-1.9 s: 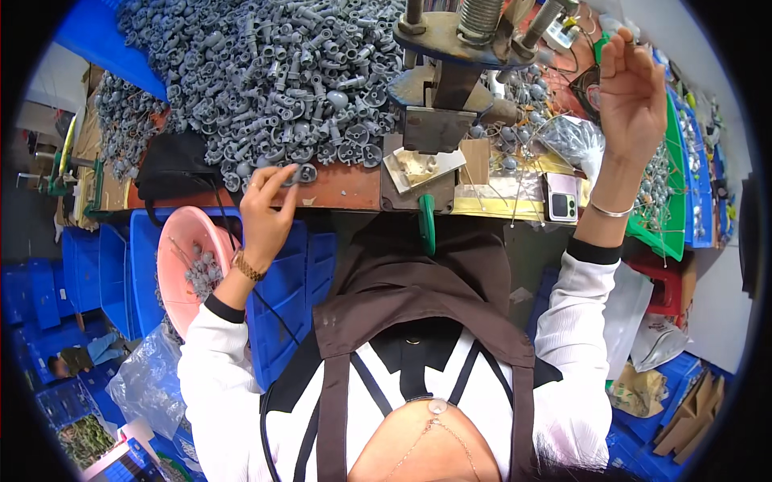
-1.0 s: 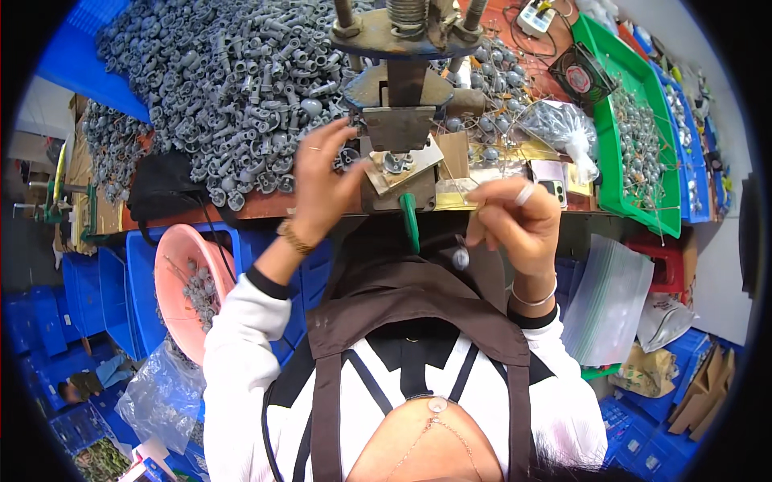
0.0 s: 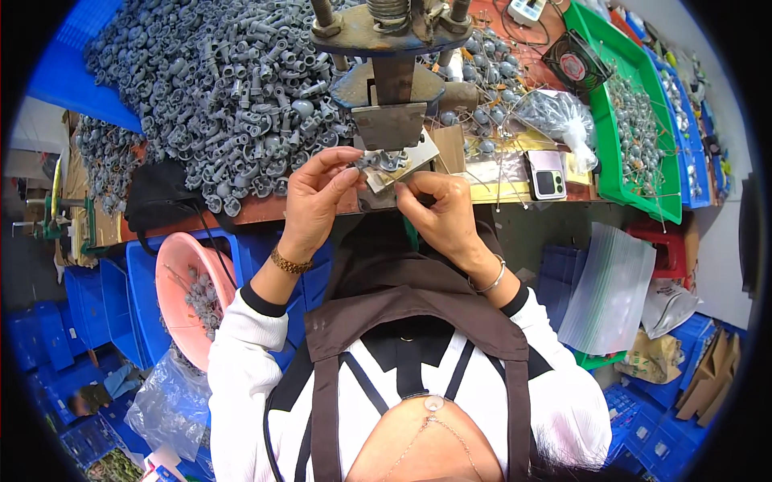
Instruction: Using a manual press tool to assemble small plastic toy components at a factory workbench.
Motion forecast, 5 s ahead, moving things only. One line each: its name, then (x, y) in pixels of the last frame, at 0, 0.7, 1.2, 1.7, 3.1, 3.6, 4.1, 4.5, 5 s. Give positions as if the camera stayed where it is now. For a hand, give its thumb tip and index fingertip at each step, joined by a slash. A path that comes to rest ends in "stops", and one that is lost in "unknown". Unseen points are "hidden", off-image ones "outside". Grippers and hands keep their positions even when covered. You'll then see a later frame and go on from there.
thin rod with chained gray ball: (394, 182) (416, 195) (390, 175) (406, 183) hidden hidden hidden hidden hidden
gray plastic upper shell half: (365, 160) (402, 180) (381, 162) (391, 155) hidden hidden hidden hidden hidden
gray plastic lower shell half: hidden hidden hidden hidden (232, 210) (256, 192) (395, 160) stops
thin rod with chained gray ball: hidden hidden hidden hidden (519, 26) (599, 132) (515, 228) (461, 250) (388, 191)
left hand: (354, 170)/(356, 152) (310, 165)/(300, 150) (379, 171)/(374, 160) (383, 174)/(387, 158) (218, 246)/(203, 235) (257, 200)/(255, 186) (391, 173)/(391, 161) (307, 143)/(301, 128) (333, 159)/(343, 144)
right hand: (404, 184)/(418, 199) (416, 169)/(417, 173) (396, 174)/(405, 174) outside (534, 1)/(522, 2) (627, 127)/(595, 153) (515, 181)/(511, 161) (473, 227)/(469, 230) (404, 203)/(409, 208)

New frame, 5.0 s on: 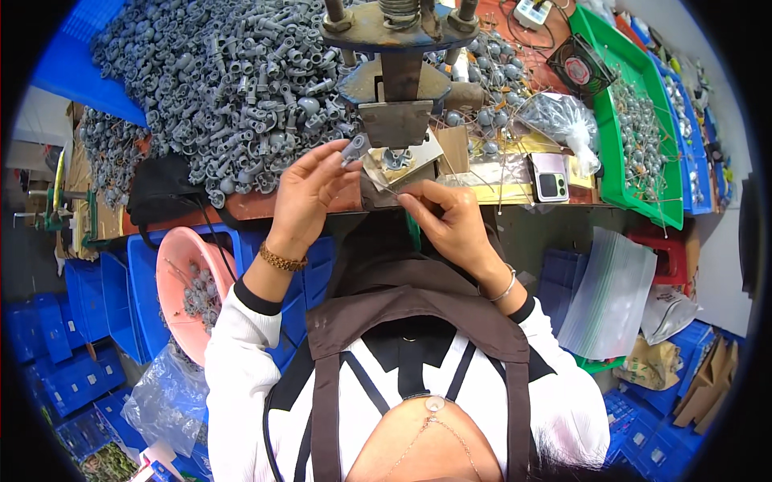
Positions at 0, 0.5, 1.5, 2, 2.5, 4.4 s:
thin rod with chained gray ball: (392, 189) (394, 183) (385, 173) (389, 182) (397, 174) hidden
gray plastic upper shell half: (355, 149) (362, 158) (359, 175) (410, 179) (389, 162) hidden
left hand: (338, 156)/(348, 142) (342, 159)/(355, 153) (330, 178)/(352, 166) (342, 177)/(303, 136) (379, 171)/(374, 161) (241, 200)/(225, 197)
right hand: (407, 201)/(412, 206) (410, 195)/(422, 201) (402, 180)/(390, 175) (397, 184)/(399, 176) (401, 170)/(409, 155) (565, 19)/outside

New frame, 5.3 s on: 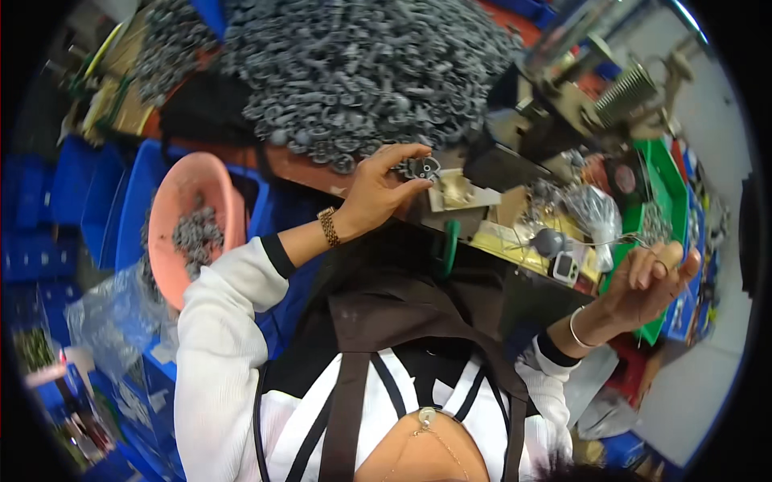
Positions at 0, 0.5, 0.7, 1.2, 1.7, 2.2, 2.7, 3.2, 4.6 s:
gray plastic lower shell half: (421, 167) (470, 194) (471, 191) (470, 193) (470, 193) hidden hidden hidden hidden
thin rod with chained gray ball: (615, 243) (645, 267) (616, 274) (495, 225) (465, 208) (456, 229) (459, 209) hidden (421, 290)
gray plastic upper shell half: hidden hidden hidden hidden (440, 171) (456, 223) (447, 214) (455, 190) (432, 286)
left hand: (426, 182)/(430, 155) (464, 209)/(461, 181) (457, 197)/(457, 165) (428, 141)/(442, 135) (434, 177)/(444, 155) (440, 230)/(455, 217) (453, 223)/(462, 203) (449, 195)/(455, 182) (384, 295)/(387, 304)
right hand: (678, 278)/(687, 259) (662, 276)/(662, 248) (625, 282)/(590, 277) (496, 244)/(484, 246) (470, 215)/(470, 233) (473, 214)/(456, 226) (464, 210)/(470, 204) (458, 208)/(467, 212) (571, 149)/(570, 143)

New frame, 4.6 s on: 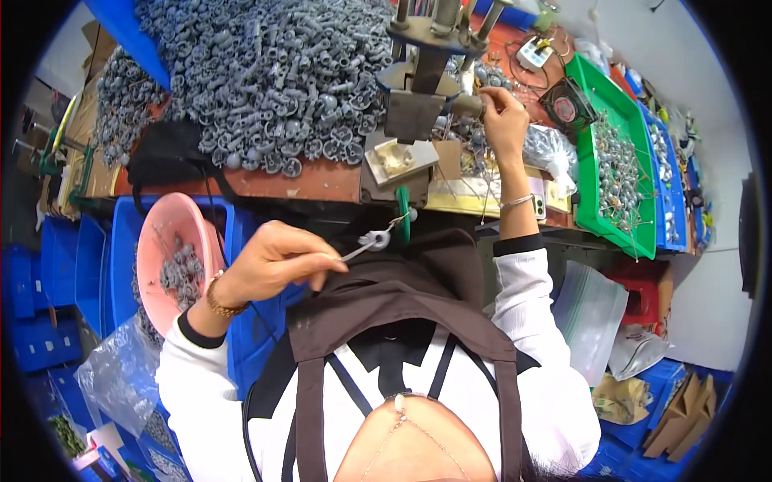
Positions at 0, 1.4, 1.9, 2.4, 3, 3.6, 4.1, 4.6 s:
gray plastic lower shell half: hidden hidden hidden hidden hidden hidden (372, 140) (397, 162)
thin rod with chained gray ball: hidden hidden hidden (520, 100) (513, 178) (509, 177) (489, 182) (461, 180)
right hand: (489, 93)/(487, 89) (443, 133)/(451, 127) (503, 91)/(504, 97) (534, 88)/(534, 79) (505, 165)/(504, 157) (511, 166)/(507, 161) (499, 177)/(483, 186) (483, 179)/(466, 171)

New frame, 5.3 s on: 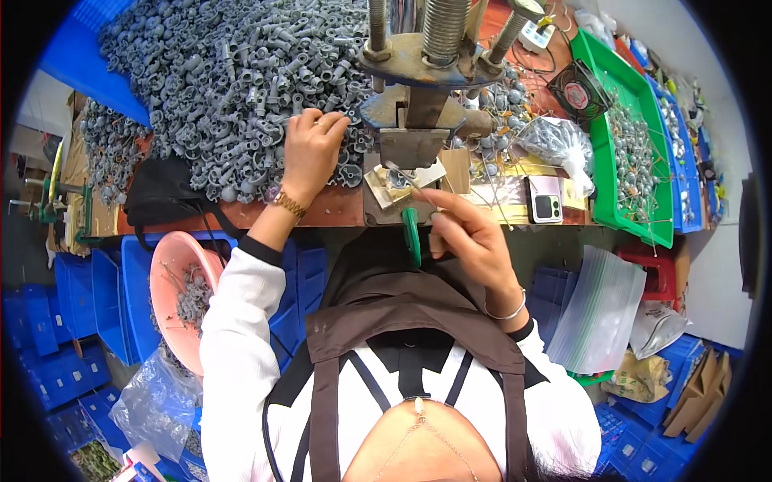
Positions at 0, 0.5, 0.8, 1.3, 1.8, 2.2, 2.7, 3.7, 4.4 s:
thin rod with chained gray ball: (422, 193) (407, 198) (399, 202) (434, 210) (425, 210) hidden hidden (410, 219) hidden
gray plastic upper shell half: hidden (367, 171) (375, 180) (429, 208) (435, 192) (401, 203) (393, 180) (389, 192) hidden
left hand: (340, 137)/(346, 120) (362, 178)/(364, 157) (368, 187)/(371, 173) (386, 233)/(409, 213) (347, 217)/(361, 197) (380, 218)/(384, 183) (393, 187)/(391, 173) (389, 213)/(380, 217) (168, 286)/(162, 288)
right hand: (446, 216)/(423, 211) (414, 205)/(429, 220) (411, 217)/(426, 227) (444, 199)/(438, 197) (427, 199)/(422, 190) (408, 205)/(410, 197) (410, 194)/(415, 191) (557, 69)/(565, 60) outside

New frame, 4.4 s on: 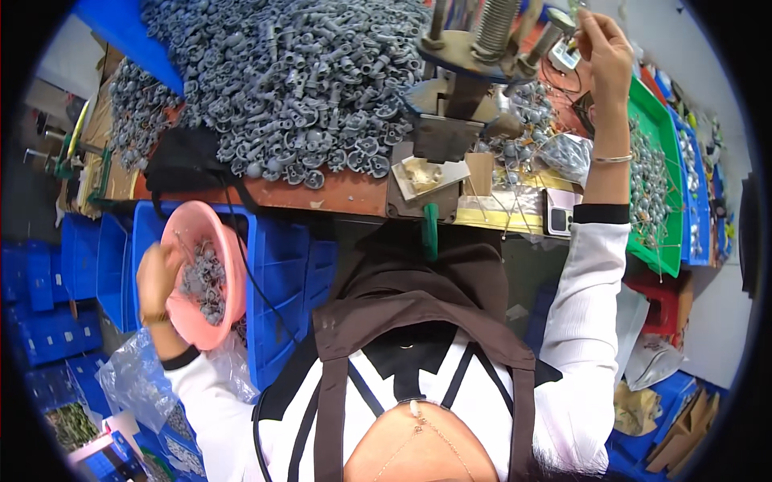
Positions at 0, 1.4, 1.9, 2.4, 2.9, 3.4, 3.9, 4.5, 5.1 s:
thin rod with chained gray ball: hidden (580, 157) (456, 244) (409, 192) (416, 184) (409, 191) (429, 195) (428, 199) (427, 203)
gray plastic upper shell half: hidden hidden hidden hidden (388, 151) (404, 189) (442, 192) (422, 172) (419, 172)
metal press lever: hidden (502, 102) (502, 102) (502, 102) (502, 102) (502, 102) (502, 102) (502, 102) (538, 113)
left hand: (178, 251)/(171, 253) (430, 184)/(428, 162) (378, 134)/(388, 123) (374, 139)/(380, 125) (381, 157)/(383, 139) (395, 194)/(403, 177) (380, 165)/(367, 132) (413, 181)/(416, 166) (412, 180)/(414, 170)
right hand: (589, 15)/(582, 17) (571, 157)/(558, 135) (477, 248)/(457, 241) (422, 204)/(418, 214) (425, 195)/(430, 203) (420, 201)/(422, 211) (434, 190)/(437, 190) (425, 192)/(434, 194) (534, 148)/(546, 108)

